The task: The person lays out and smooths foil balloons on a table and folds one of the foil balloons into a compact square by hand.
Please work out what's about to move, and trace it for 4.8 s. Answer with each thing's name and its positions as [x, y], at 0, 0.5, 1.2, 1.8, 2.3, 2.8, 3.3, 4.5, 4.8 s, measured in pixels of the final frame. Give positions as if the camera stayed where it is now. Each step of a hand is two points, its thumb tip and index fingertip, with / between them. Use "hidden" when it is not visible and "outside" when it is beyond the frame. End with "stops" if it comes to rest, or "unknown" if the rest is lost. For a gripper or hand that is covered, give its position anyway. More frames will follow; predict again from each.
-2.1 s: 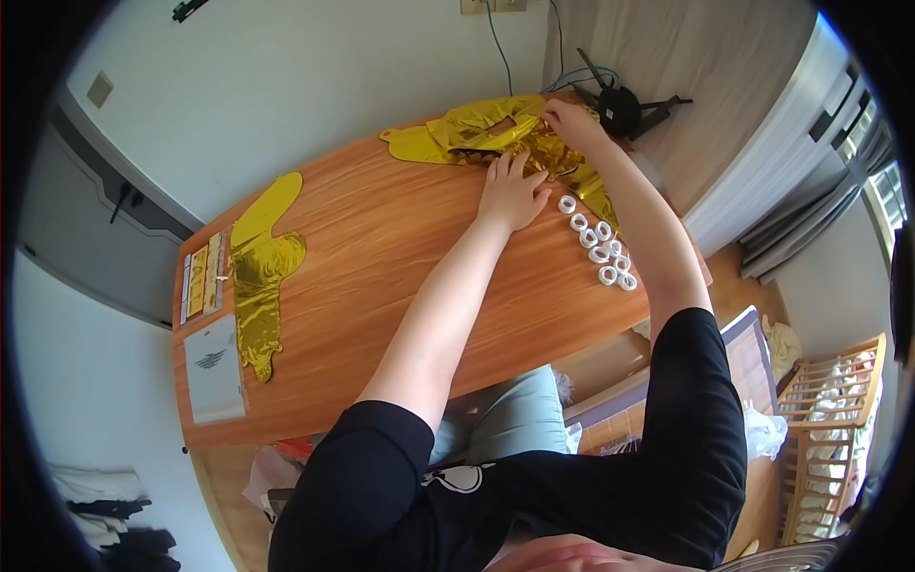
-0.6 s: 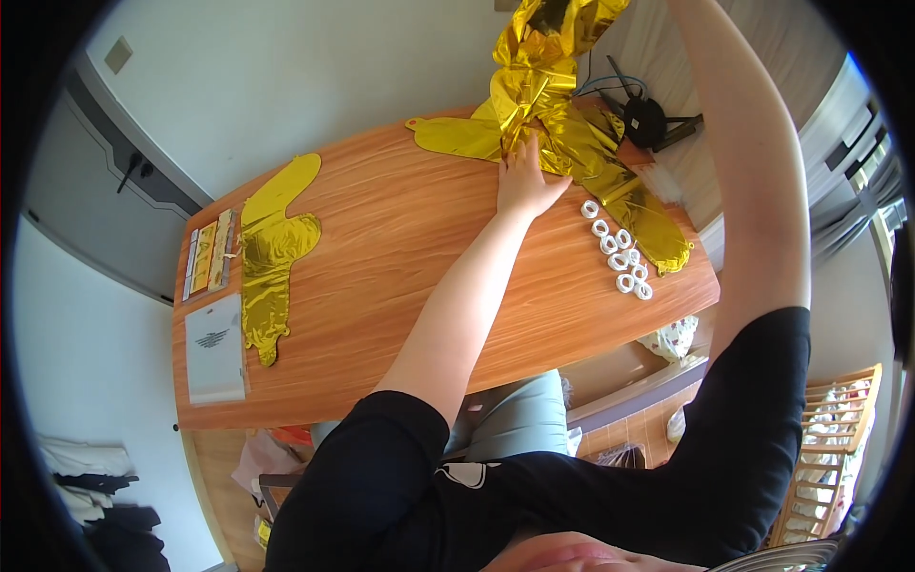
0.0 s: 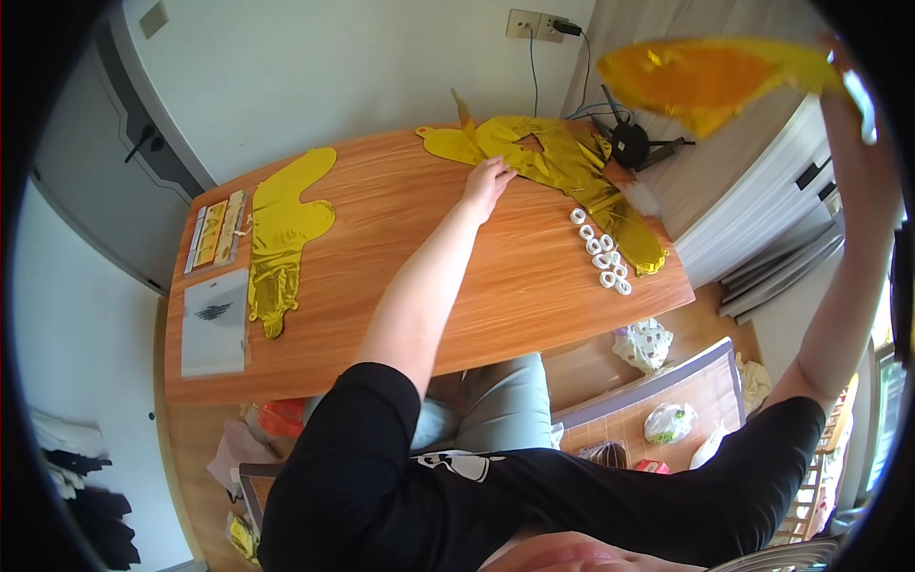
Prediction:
gold foil letter A balloon: [708, 79] [612, 410] [464, 326] [402, 277] [387, 301] [383, 288] [383, 288] [380, 277] [378, 281]
gold foil letter F balloon: [283, 229] [283, 229] [283, 229] [283, 229] [283, 229] [290, 222] [309, 218] [490, 233] [492, 272]
left hand: [501, 158]/[499, 153] [586, 440]/[589, 361] [416, 288]/[409, 290] [311, 249]/[314, 240] [296, 317]/[257, 304] [296, 316]/[268, 302] [302, 317]/[293, 305] [337, 338]/[335, 331] [334, 339]/[331, 328]
right hand: [822, 108]/[824, 92] [663, 462]/[672, 450] [457, 213]/[458, 190] [436, 292]/[440, 248] [330, 310]/[323, 282] [293, 306]/[294, 294] [314, 218]/[318, 220] [477, 320]/[468, 309] [467, 369]/[449, 354]

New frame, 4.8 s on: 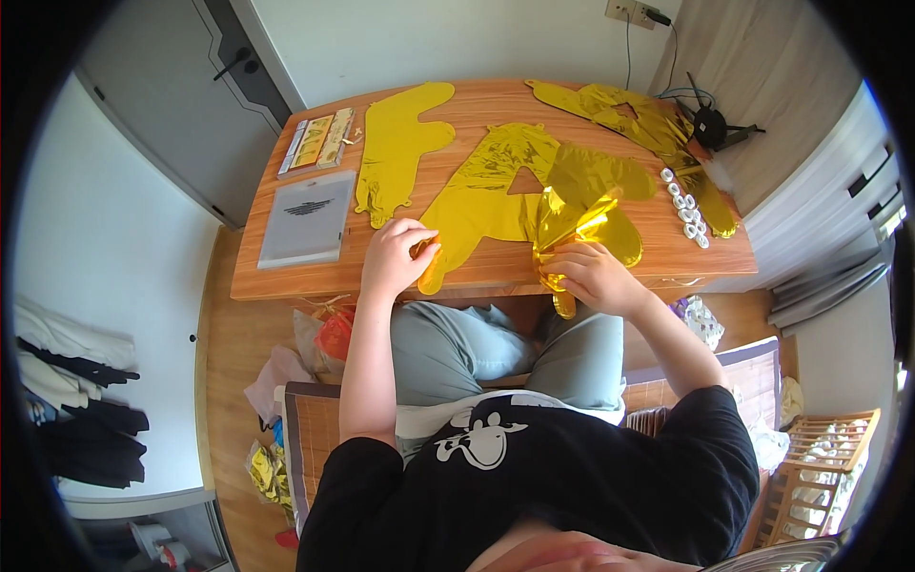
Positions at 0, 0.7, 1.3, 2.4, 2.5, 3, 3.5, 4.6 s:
gold foil letter A balloon: [493, 189] [481, 194] [474, 193] [481, 189] [476, 187] [507, 166] stops
gold foil letter F balloon: [586, 207] [542, 211] [542, 198] [547, 204] [568, 178] stops
gold foil letter L balloon: [696, 179] [696, 179] [696, 179] [696, 179] [696, 179] [696, 179] [699, 183] [716, 207]
left hand: [435, 244]/[433, 234] [433, 245]/[431, 233] [431, 242]/[430, 232] [426, 238]/[427, 229] [421, 239]/[422, 230] [481, 210]/[487, 199] [685, 198]/[688, 192] [707, 211]/[710, 194]
right hand: [564, 284]/[549, 267] [538, 251]/[548, 233] [539, 245]/[547, 223] [542, 244]/[550, 225] [547, 242]/[553, 226] [717, 227]/[719, 219] [712, 216]/[712, 218] [721, 210]/[721, 210]

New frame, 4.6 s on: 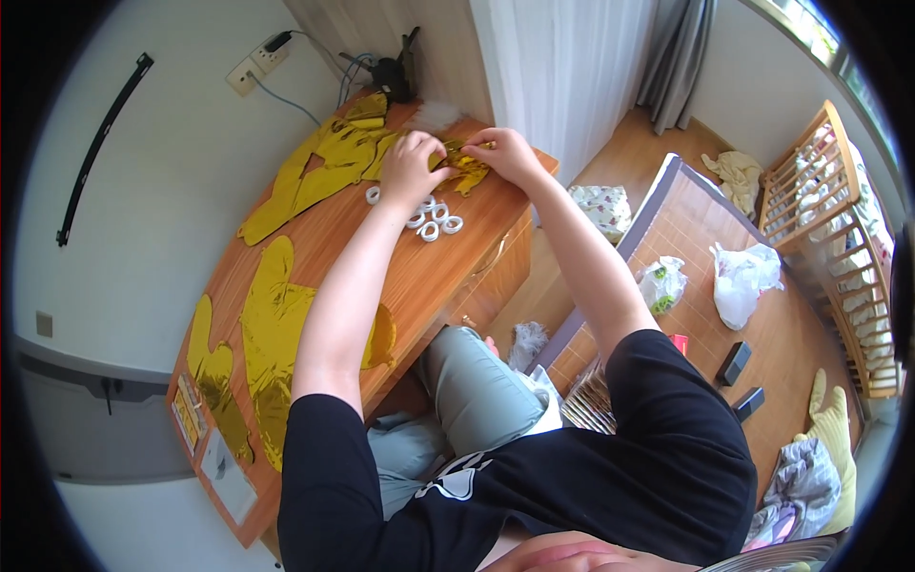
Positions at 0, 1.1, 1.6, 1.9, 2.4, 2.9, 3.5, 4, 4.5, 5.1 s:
gold foil letter L balloon: [450, 160] [456, 164] [453, 162] [449, 157] [454, 160] [396, 116] [370, 48] [256, 487] [374, 455] [292, 374]
left hand: [452, 169]/[437, 153] [450, 175]/[448, 164] [448, 165]/[440, 163] [443, 158]/[434, 155] [445, 173]/[436, 158] [450, 180]/[416, 158] [456, 167]/[418, 146] [285, 232]/[374, 204] [401, 479]/[410, 454] [251, 384]/[261, 361]
right hand: [465, 149]/[470, 146] [462, 149]/[471, 149] [459, 151]/[469, 150] [455, 154]/[464, 145] [463, 153]/[471, 148] [411, 74]/[418, 67] outside [526, 482]/[498, 500] [479, 400]/[435, 402] [273, 257]/[272, 218]

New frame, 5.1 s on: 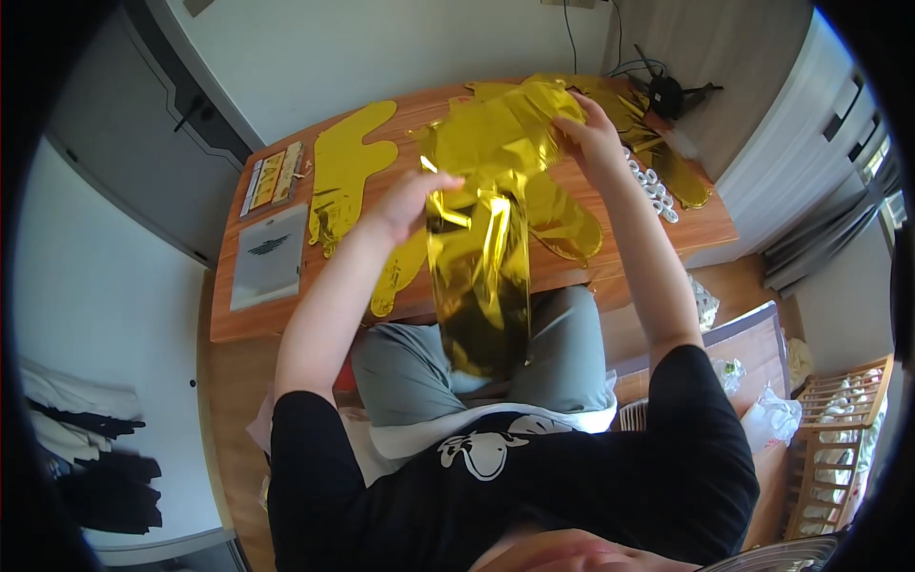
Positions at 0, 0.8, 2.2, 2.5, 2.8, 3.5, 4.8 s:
left hand: [458, 178]/[469, 173] [463, 207]/[452, 164] unknown
right hand: [555, 118]/[564, 96] [539, 195]/[535, 187] [533, 201]/[528, 195] stops

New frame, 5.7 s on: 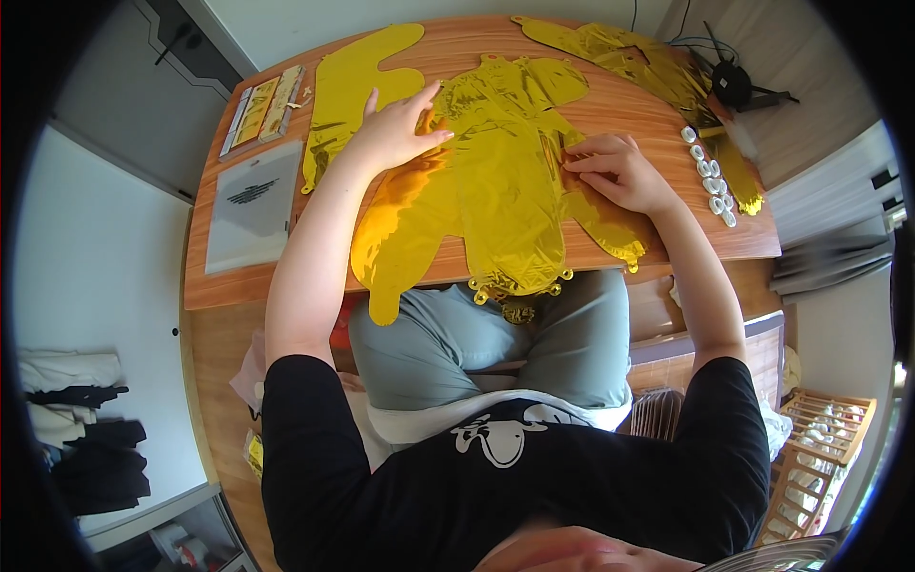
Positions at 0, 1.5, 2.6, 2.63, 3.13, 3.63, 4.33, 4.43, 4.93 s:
gold foil letter F balloon: [589, 209] [589, 209] [578, 188] [577, 188] [578, 188] [583, 192] [591, 194] stops
gold foil letter L balloon: [508, 172] [524, 177] [519, 189] [518, 189] [519, 187] [524, 187] [522, 185] [525, 184] [517, 187]
left hand: [450, 135]/[438, 89] [479, 172]/[469, 109] stops
right hand: [592, 177]/[575, 167] [578, 89]/[584, 79] [493, 56]/[497, 47] [498, 60]/[499, 49] [509, 78]/[508, 69] [495, 91]/[503, 64] [492, 80]/[511, 49] [514, 70]/[535, 48] [628, 217]/[649, 197]

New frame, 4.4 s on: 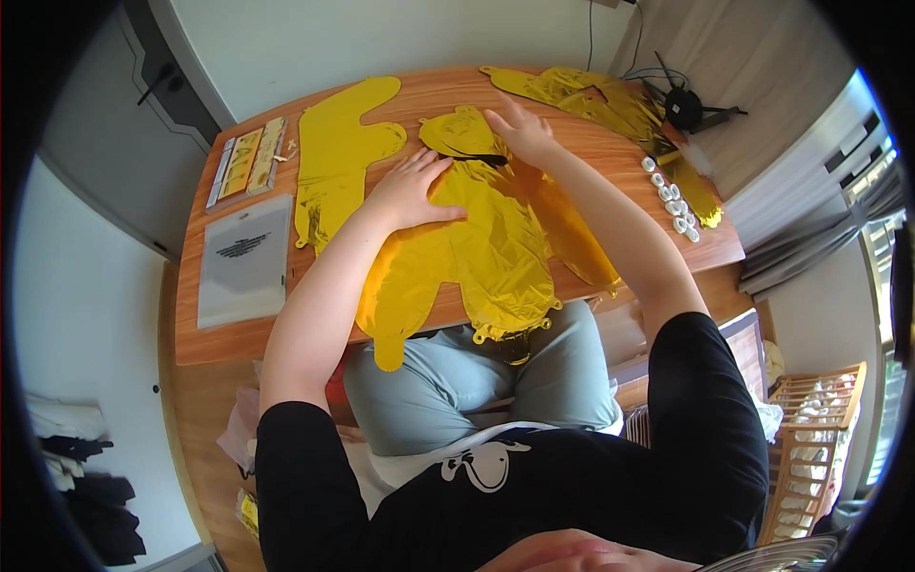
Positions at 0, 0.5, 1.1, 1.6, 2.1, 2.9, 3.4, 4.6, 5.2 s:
gold foil letter A balloon: [436, 246] [432, 244] [433, 250] [426, 249] [426, 252] [424, 252] [421, 253] [408, 231] [413, 236]
gold foil letter F balloon: [562, 230] [562, 228] [490, 231] [496, 253] [496, 256] [494, 265] [492, 266] [476, 262] [477, 264]
gold foil letter L balloon: [497, 229] [490, 232] [462, 208] [476, 225] [474, 228] [473, 233] [473, 235] [450, 239] [455, 239]
right hand: [479, 122]/[496, 99] [594, 247]/[611, 226] [490, 293]/[473, 246] [515, 183]/[506, 163] [495, 193]/[488, 166] [478, 201]/[481, 157] [474, 204]/[479, 157] unknown

